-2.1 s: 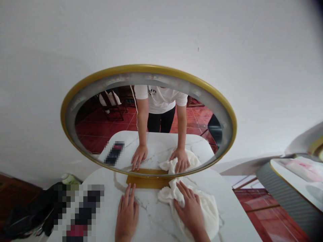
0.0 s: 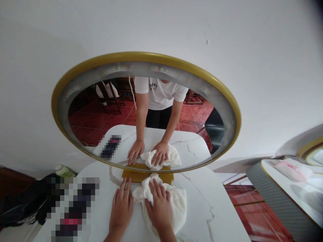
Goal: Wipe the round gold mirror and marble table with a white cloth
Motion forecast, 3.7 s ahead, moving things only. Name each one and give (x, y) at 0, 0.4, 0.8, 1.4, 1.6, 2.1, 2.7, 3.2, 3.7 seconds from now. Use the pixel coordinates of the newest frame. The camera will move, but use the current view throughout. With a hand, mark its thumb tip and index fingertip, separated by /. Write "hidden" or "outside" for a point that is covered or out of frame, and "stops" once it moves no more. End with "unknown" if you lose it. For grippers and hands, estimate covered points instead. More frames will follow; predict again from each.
white cloth: (163, 204) (181, 208) (158, 203) (173, 206) (159, 202) (175, 204) (184, 197) (184, 199) (179, 205)
right hand: (149, 199)/(150, 182) (168, 196)/(171, 181) (144, 199)/(145, 183) (159, 196)/(162, 181) (145, 198)/(147, 182) (163, 196)/(164, 181) (172, 188)/(173, 176) (172, 191)/(172, 178) (167, 200)/(167, 185)

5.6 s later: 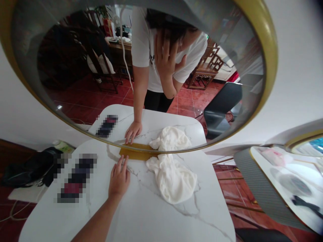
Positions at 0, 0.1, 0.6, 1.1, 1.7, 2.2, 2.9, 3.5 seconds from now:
white cloth: (173, 178) (173, 178) (173, 178) (173, 178) (173, 178) (175, 177) (174, 177) (166, 179)
right hand: (151, 70)/(155, 86) (142, 72)/(162, 78) (157, 77)/(164, 78) (158, 200)/(151, 180) (159, 173)/(166, 159) (163, 169)/(169, 157) (161, 169)/(168, 157) (150, 182)/(153, 166)

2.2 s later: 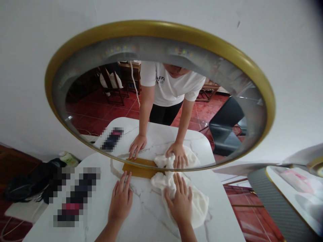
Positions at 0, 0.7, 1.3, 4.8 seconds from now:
white cloth: (182, 200) (180, 200) (172, 203) (155, 201)
right hand: (168, 190)/(175, 175) (166, 189)/(174, 176) (154, 205)/(158, 186) unknown

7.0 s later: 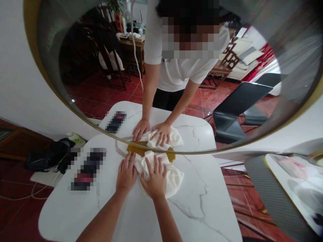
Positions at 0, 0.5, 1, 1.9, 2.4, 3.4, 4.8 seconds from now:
white cloth: (160, 175) (169, 178) (158, 175) (181, 174) (173, 179) (177, 177) (180, 177)
right hand: (143, 174)/(148, 158) (155, 175)/(158, 161) (142, 172)/(147, 158) (171, 167)/(175, 155) (163, 179)/(163, 165) (166, 172)/(169, 160) (171, 172)/(174, 159)

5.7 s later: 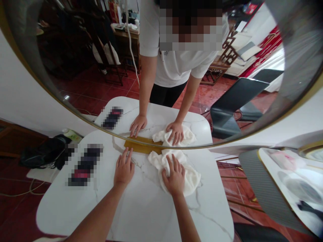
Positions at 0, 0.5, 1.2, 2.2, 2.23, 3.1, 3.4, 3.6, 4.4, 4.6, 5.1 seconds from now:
white cloth: (176, 172) (174, 171) (172, 170) (174, 171) (174, 171) (154, 170) (157, 170) (172, 174) (152, 169) (160, 171) (163, 173)
right hand: (167, 169)/(168, 156) (166, 169)/(167, 157) (164, 166)/(165, 154) (164, 166)/(168, 154) (164, 166)/(168, 154) (142, 166)/(147, 153) (147, 168)/(150, 154) (161, 168)/(166, 156) (140, 166)/(144, 152) (149, 167)/(154, 155) (150, 166)/(158, 155)

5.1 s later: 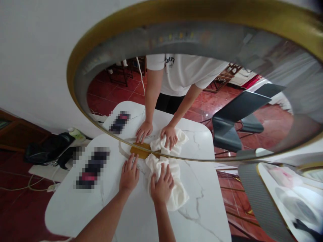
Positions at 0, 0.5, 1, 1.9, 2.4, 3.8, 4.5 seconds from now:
white cloth: (167, 182) (147, 184) (146, 185) (129, 170) (131, 175) (134, 182) (133, 176)
left hand: (136, 168)/(138, 156) (132, 168)/(135, 156) (150, 182)/(150, 169) (134, 161)/(137, 150) (139, 166)/(142, 157) (143, 173)/(147, 163) (142, 167)/(143, 156)
right hand: (156, 175)/(163, 164) (146, 177)/(151, 166) (168, 185)/(173, 174) (166, 179)/(169, 166) stops

